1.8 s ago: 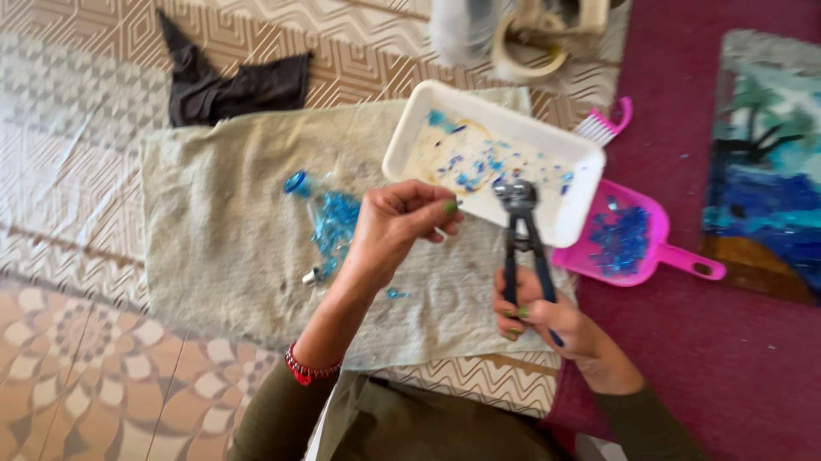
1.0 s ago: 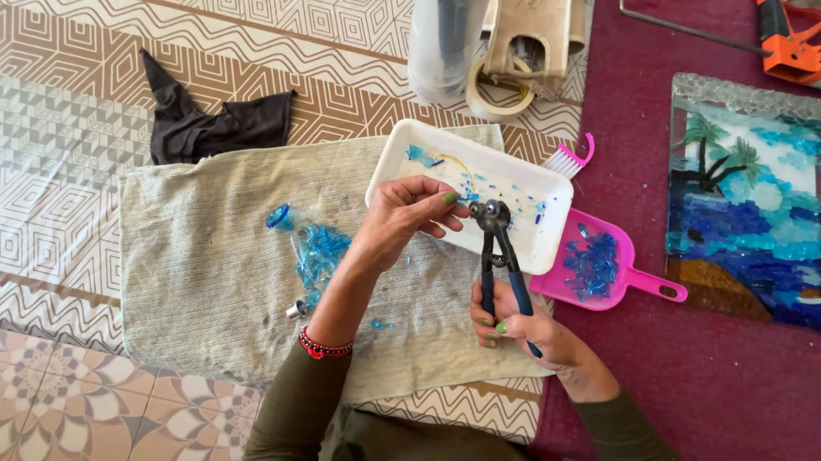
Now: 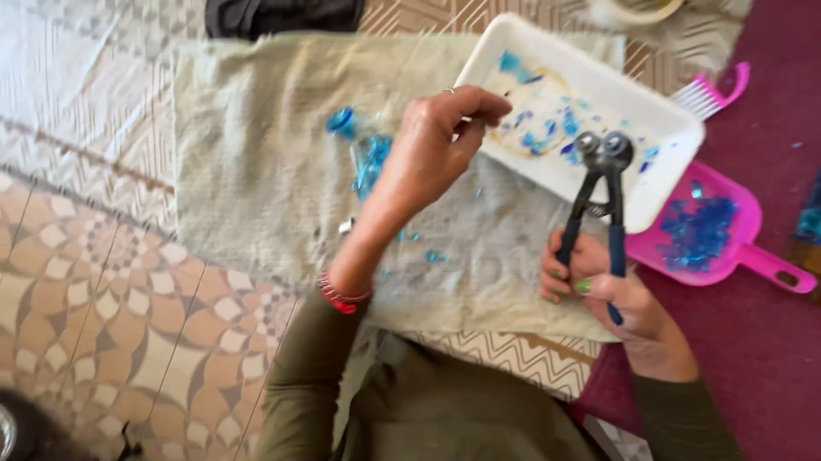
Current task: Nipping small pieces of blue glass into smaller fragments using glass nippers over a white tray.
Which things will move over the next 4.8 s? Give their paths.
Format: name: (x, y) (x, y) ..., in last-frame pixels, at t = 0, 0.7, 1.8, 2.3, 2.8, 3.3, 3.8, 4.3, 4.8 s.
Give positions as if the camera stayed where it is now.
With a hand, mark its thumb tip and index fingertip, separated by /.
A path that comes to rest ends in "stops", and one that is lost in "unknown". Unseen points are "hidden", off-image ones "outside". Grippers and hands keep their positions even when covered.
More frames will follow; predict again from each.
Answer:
left hand: (482, 122)/(510, 114) (418, 250)/(424, 241) (494, 188)/(496, 166) (407, 191)/(403, 189) (400, 187)/(397, 187) (424, 206)/(434, 204) (401, 171)/(414, 157) (442, 152)/(440, 147) (538, 132)/(533, 140)
right hand: (589, 286)/(554, 252) (576, 284)/(553, 252) (585, 284)/(550, 255) (581, 287)/(551, 258) (579, 288)/(550, 258) (576, 289)/(547, 257) (578, 289)/(548, 257) (576, 296)/(545, 251) (578, 296)/(549, 249)

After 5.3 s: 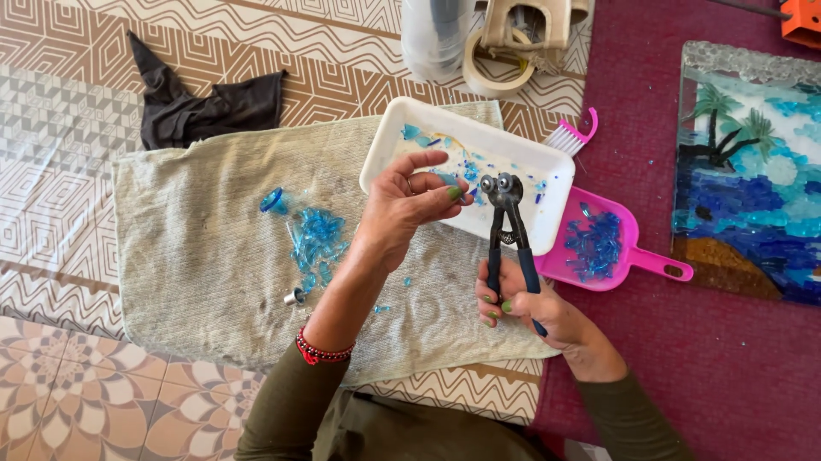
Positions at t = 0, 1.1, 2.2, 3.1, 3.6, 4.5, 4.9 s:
wheeled glass nippers with blue handles: (508, 236) (500, 241) (491, 239) (500, 235) (504, 235) (503, 236) (496, 240)
larger blue glass shard: (453, 183) (482, 189) (475, 188) (470, 189) (463, 187) (463, 185) (474, 188)
left hand: (458, 189)/(447, 163) (482, 196)/(467, 190) (480, 192)/(469, 195) (471, 193)/(466, 175) (467, 193)/(450, 169) (461, 191)/(462, 168) (470, 195)/(468, 179)
right hand: (506, 314)/(477, 279) (503, 318)/(474, 289) (487, 302)/(475, 287) (499, 298)/(480, 282) (499, 303)/(479, 279) (499, 306)/(475, 279) (494, 312)/(472, 282)

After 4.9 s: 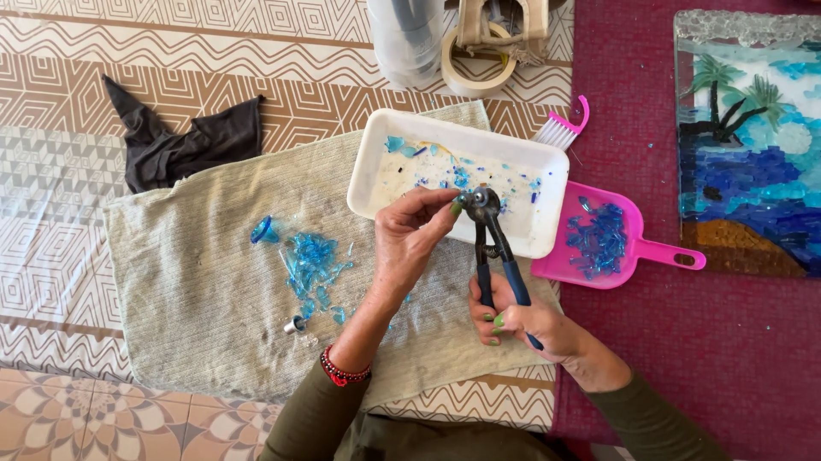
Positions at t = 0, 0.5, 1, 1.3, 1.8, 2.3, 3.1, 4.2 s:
larger blue glass shard: (462, 199) (459, 202) (459, 202) (458, 201) (459, 203) (459, 201) (451, 212) (443, 215)
left hand: (458, 206)/(455, 190) (457, 207)/(458, 195) (458, 207)/(457, 195) (456, 207)/(456, 196) (457, 208)/(457, 198) (453, 209)/(455, 194) (445, 214)/(444, 207) (438, 217)/(441, 210)
right hand: (496, 324)/(471, 294) (498, 326)/(472, 298) (494, 321)/(475, 298) (491, 318)/(476, 298) (489, 317)/(476, 301) (502, 313)/(480, 295) (510, 332)/(478, 309) (506, 331)/(486, 312)

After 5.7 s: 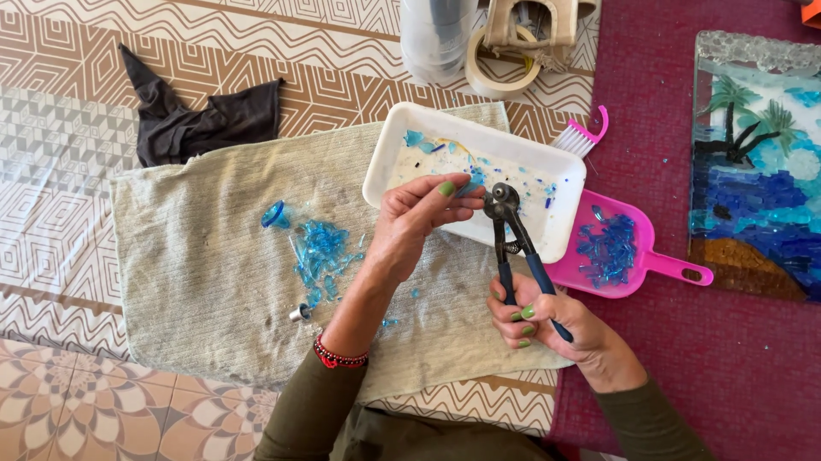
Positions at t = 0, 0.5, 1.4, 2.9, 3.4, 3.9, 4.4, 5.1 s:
left hand: (453, 188)/(469, 177) (457, 196)/(459, 162) (463, 193)/(460, 173) (462, 199)/(465, 185) (461, 197)/(463, 185) (462, 194)/(464, 181) (461, 196)/(467, 186) (460, 196)/(467, 188)

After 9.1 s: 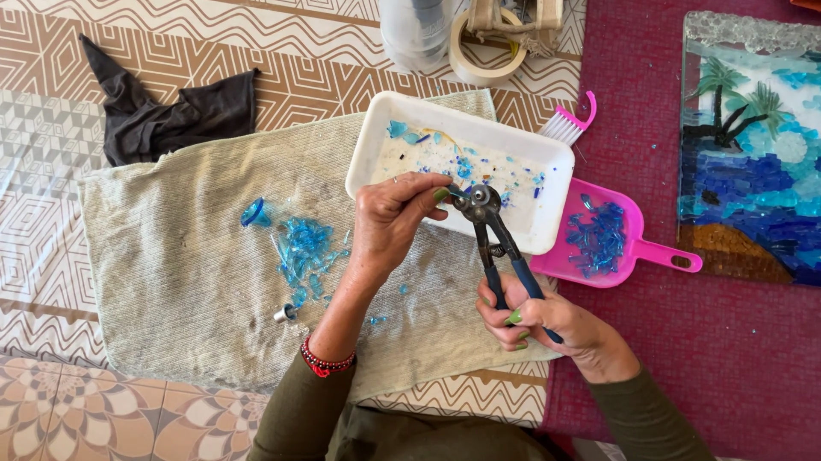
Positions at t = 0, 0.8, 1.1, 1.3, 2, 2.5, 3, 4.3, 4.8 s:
larger blue glass shard: (455, 192) (443, 176) (441, 176) (445, 185) (443, 188) (449, 190) (447, 197) (449, 207) (452, 214)
left hand: (441, 191)/(447, 182) (435, 183)/(438, 165) (436, 185)/(433, 156) (444, 192)/(441, 169) (441, 200)/(430, 170) (446, 200)/(441, 170) (448, 202)/(444, 180) (445, 208)/(447, 190) (449, 212)/(449, 195)
right hand: (514, 323)/(489, 303) (516, 311)/(485, 292) (518, 311)/(484, 288) (516, 312)/(483, 288) (511, 316)/(480, 289) (509, 316)/(479, 288) (505, 324)/(477, 295) (492, 315)/(481, 306) (495, 323)/(488, 312)

